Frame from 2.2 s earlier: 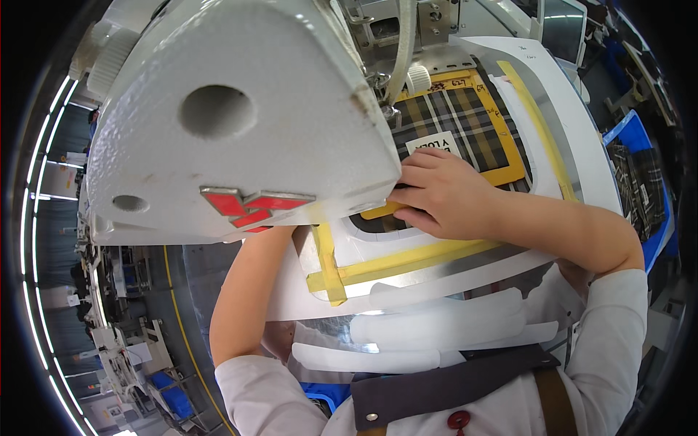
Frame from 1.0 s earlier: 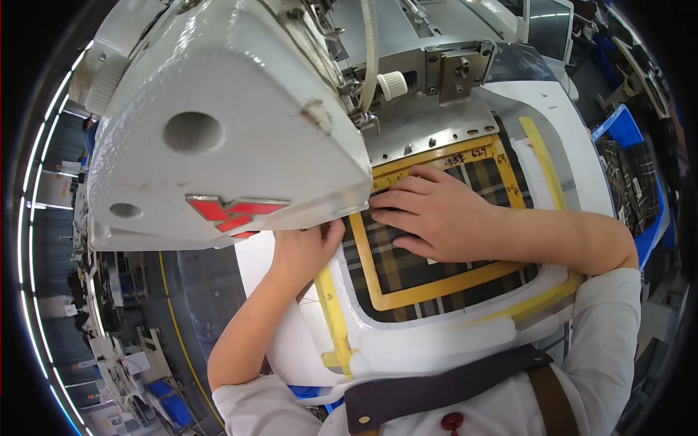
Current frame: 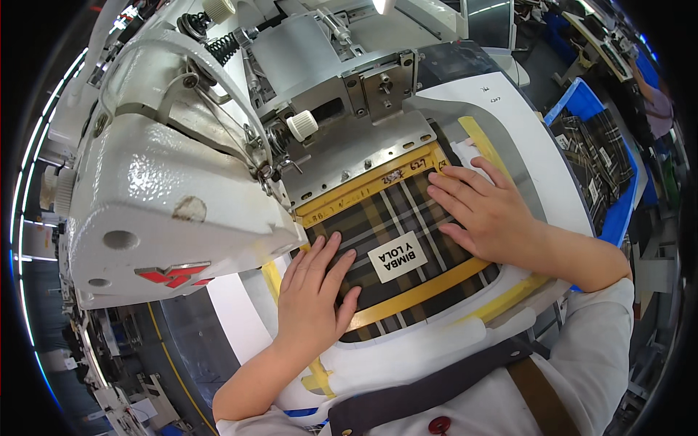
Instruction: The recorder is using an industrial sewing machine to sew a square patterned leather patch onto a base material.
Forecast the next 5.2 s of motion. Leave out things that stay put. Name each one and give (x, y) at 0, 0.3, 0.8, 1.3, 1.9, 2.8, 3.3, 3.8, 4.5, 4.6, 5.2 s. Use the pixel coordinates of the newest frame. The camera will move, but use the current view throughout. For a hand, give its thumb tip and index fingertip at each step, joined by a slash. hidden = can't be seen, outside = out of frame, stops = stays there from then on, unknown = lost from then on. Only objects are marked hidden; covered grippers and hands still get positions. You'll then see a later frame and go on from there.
plaid fabric panel with labeled pocket: (390, 242) (384, 246) (380, 252) (387, 248) (406, 237) (423, 228) (419, 230) (418, 228) (419, 257) (422, 263) (447, 300)
left hand: (352, 291)/(353, 253) (351, 292)/(352, 254) (354, 292)/(355, 258) (381, 280)/(374, 244) (408, 264)/(399, 225) (436, 261)/(425, 211) (434, 259)/(427, 210) (435, 257)/(428, 211) (445, 293)/(443, 264) (445, 294)/(444, 262) (453, 289)/(422, 265)
right hand: (449, 228)/(437, 192) (449, 227)/(430, 192) (453, 228)/(434, 189) (446, 236)/(432, 196) (450, 238)/(434, 200) (457, 233)/(440, 201) (475, 269)/(460, 247) (479, 271)/(468, 255) (480, 268)/(467, 253) (482, 271)/(470, 254) (490, 276)/(480, 258)

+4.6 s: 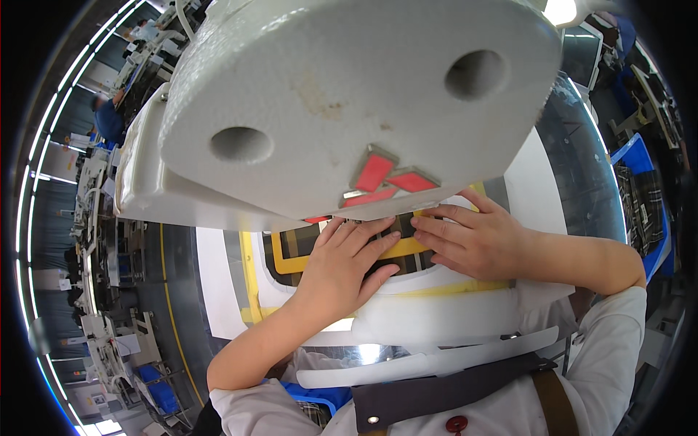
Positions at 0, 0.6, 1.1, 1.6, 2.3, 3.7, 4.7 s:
plaid fabric panel with labeled pocket: (354, 219) (374, 266) (353, 246) (353, 246) (353, 246) (499, 344) (425, 307)
left hand: (391, 271)/(395, 238) (399, 268)/(376, 237) (425, 340)/(435, 285) (419, 377)/(445, 354) (389, 428)/(435, 417) (443, 429)/(475, 417) (159, 388)/(138, 376)
right hand: (437, 260)/(425, 237) (445, 269)/(435, 244) (450, 247)/(446, 231) (462, 255)/(458, 250) (553, 242)/(551, 240) (605, 285)/(603, 266) (624, 232)/(618, 212)

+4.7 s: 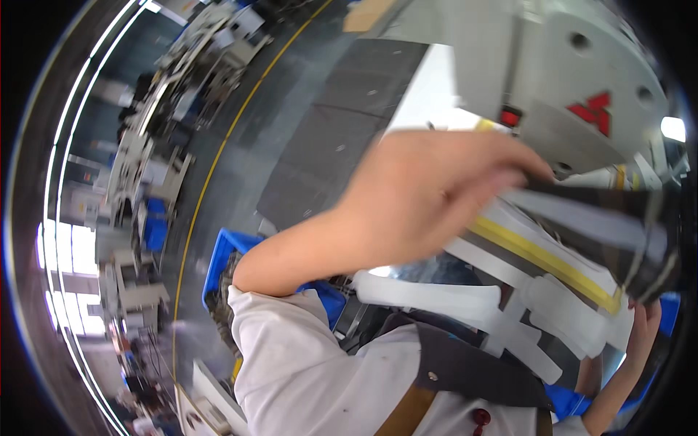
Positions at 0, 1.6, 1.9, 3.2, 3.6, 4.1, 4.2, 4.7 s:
translucent white strip: (428, 296) (428, 296) (470, 293) (546, 288) (528, 279) (524, 271) (510, 272) (505, 178)
translucent white strip: hidden hidden hidden hidden hidden (547, 274) (537, 271) (538, 249)
left hand: (471, 192)/(500, 172) (320, 303)/(317, 290) (435, 299)/(449, 282) (520, 284)/(512, 273) (529, 274)/(510, 266) (525, 271)/(511, 262) (510, 274)/(496, 263) (513, 175)/(505, 164)
right hand: (636, 304)/(638, 293) (552, 318)/(555, 298) (571, 328)/(580, 307) (585, 301)/(586, 274) (540, 288)/(545, 283) (541, 281)/(545, 277) (550, 270)/(553, 266) (564, 259)/(559, 256)

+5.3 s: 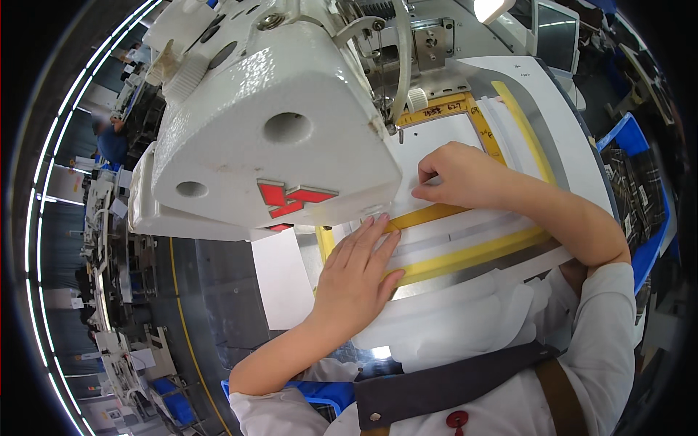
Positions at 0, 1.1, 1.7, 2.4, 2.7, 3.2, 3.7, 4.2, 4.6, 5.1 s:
plain plaid fabric panel: hidden hidden hidden (300, 356) (292, 362) (154, 370) (238, 338) (285, 322) (292, 311) (291, 308)
translucent white strip: (412, 191) (501, 114) hidden hidden hidden hidden hidden hidden hidden hidden
left hand: (392, 267)/(386, 236) (414, 286)/(417, 270) (258, 327)/(254, 319) (306, 331)/(303, 330) (262, 361)/(266, 364) (125, 387)/(118, 364) (189, 356)/(190, 335) (255, 280)/(234, 261) (281, 252)/(275, 253) (264, 250)/(269, 244)
right hand: (421, 195)/(432, 190) (481, 186)/(487, 171) (479, 205)/(455, 170) (455, 294)/(441, 251) (459, 294)/(444, 256) (369, 324)/(311, 300) (316, 324)/(275, 324) (359, 307)/(336, 311) (368, 311)/(343, 315) (373, 313)/(352, 314)

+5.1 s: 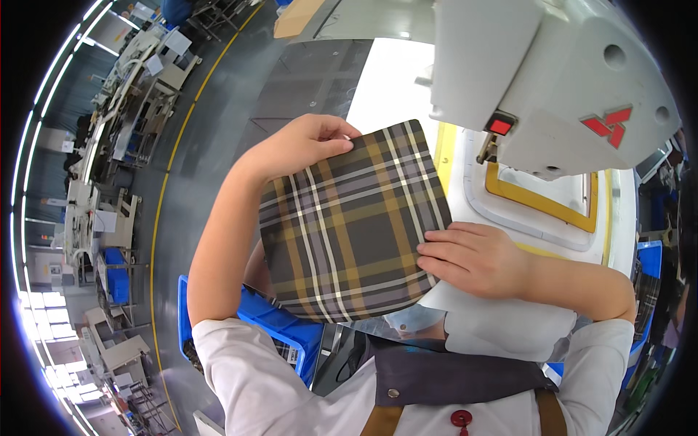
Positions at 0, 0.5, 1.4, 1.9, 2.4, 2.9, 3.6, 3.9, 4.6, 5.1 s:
plain plaid fabric panel: (351, 223) (356, 231) (355, 224) (356, 228) (380, 199) (416, 187) (496, 184) (505, 163) (533, 167) (521, 161)
left hand: (350, 145)/(352, 144) (303, 189)/(303, 174) (360, 166)/(348, 136) (399, 157)/(387, 134) (425, 116)/(428, 90) (373, 128)/(378, 102) (434, 101)/(430, 83) (428, 108)/(424, 90) (470, 263)/(491, 218) (458, 256)/(476, 219)
right hand: (444, 269)/(426, 261) (449, 268)/(432, 260) (438, 259)/(420, 249) (447, 257)/(432, 247) (473, 251)/(465, 238) (521, 244)/(519, 231) (586, 161)/(588, 157) (580, 127)/(582, 123) (550, 280)/(563, 252) (541, 277)/(557, 248)

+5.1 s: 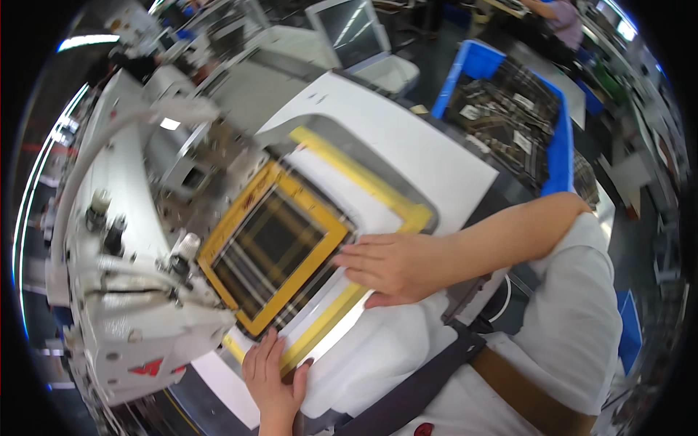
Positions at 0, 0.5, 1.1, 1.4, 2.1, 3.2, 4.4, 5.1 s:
plain plaid fabric panel: (270, 249) (263, 249) (263, 249) (263, 249) (263, 249) (263, 249) (263, 249) (304, 309)
small plaid pocket piece with label: hidden (480, 151) (354, 235) (324, 325) (297, 246) (274, 239) (270, 236) (276, 249)
left hand: (306, 363)/(281, 341) (287, 358)/(273, 340) (341, 357)/(344, 301) (309, 364)/(313, 335) (253, 356)/(260, 343) (237, 286)/(229, 272) (225, 279)/(225, 271) (227, 289)/(227, 273)
right hand: (370, 299)/(353, 266) (486, 147)/(492, 142) (412, 240)/(406, 232) (342, 208)/(317, 238) (298, 202)/(302, 197) (290, 315)/(269, 309) (280, 312)/(272, 305) (256, 282)/(245, 269)

